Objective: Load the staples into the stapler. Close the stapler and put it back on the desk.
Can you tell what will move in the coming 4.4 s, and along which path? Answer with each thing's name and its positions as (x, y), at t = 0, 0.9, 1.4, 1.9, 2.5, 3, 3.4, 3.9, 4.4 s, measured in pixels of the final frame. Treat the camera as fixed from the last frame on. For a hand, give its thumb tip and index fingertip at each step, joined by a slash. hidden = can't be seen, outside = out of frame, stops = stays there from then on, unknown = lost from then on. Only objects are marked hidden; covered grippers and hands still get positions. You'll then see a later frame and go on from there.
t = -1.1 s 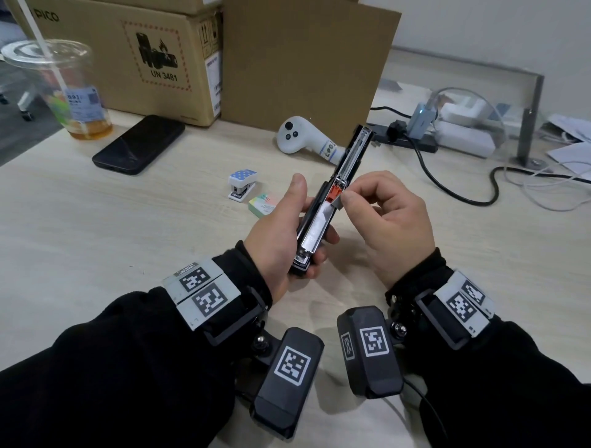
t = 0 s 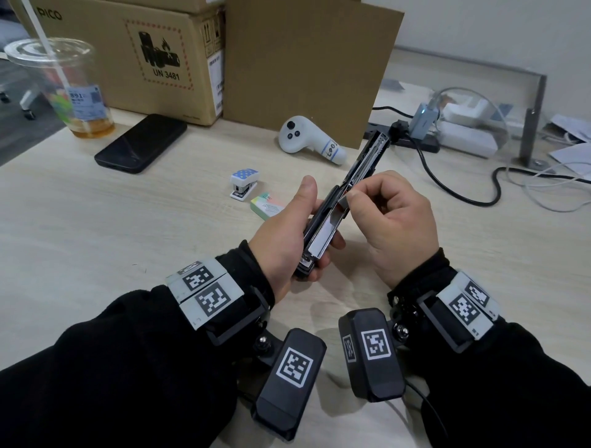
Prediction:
black stapler: (338, 205) (333, 204) (358, 210) (344, 215) (324, 235) (328, 238) (327, 236) (325, 219) (335, 228)
left hand: (308, 175)/(341, 213) (302, 171)/(339, 210) (313, 174)/(351, 223) (300, 168)/(349, 223) (321, 174)/(364, 214) (352, 234)/(364, 219) (347, 223)/(361, 217) (331, 213)/(344, 206) (268, 175)/(281, 199)
right hand: (352, 192)/(351, 202) (344, 203)/(336, 208) (423, 162)/(391, 156) (380, 169)/(362, 152) (344, 226)/(323, 195) (353, 236)/(322, 204) (345, 234)/(320, 192) (303, 275)/(311, 168) (317, 252)/(321, 189)

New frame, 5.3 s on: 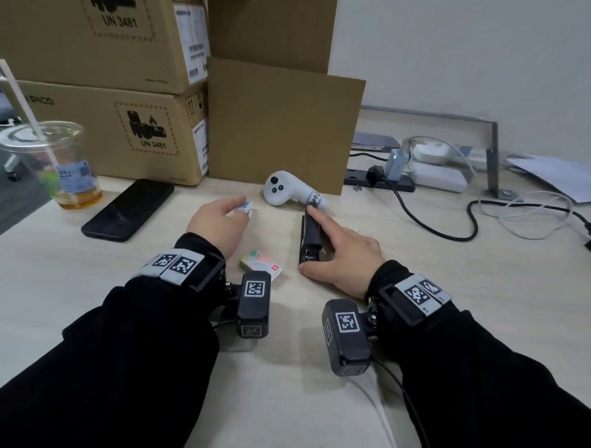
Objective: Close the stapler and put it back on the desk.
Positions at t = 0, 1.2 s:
small colorful staple box: (261, 265) (278, 237)
left hand: (241, 211)/(246, 196) (268, 226)/(278, 232)
right hand: (300, 261)/(311, 204) (317, 272)/(335, 221)

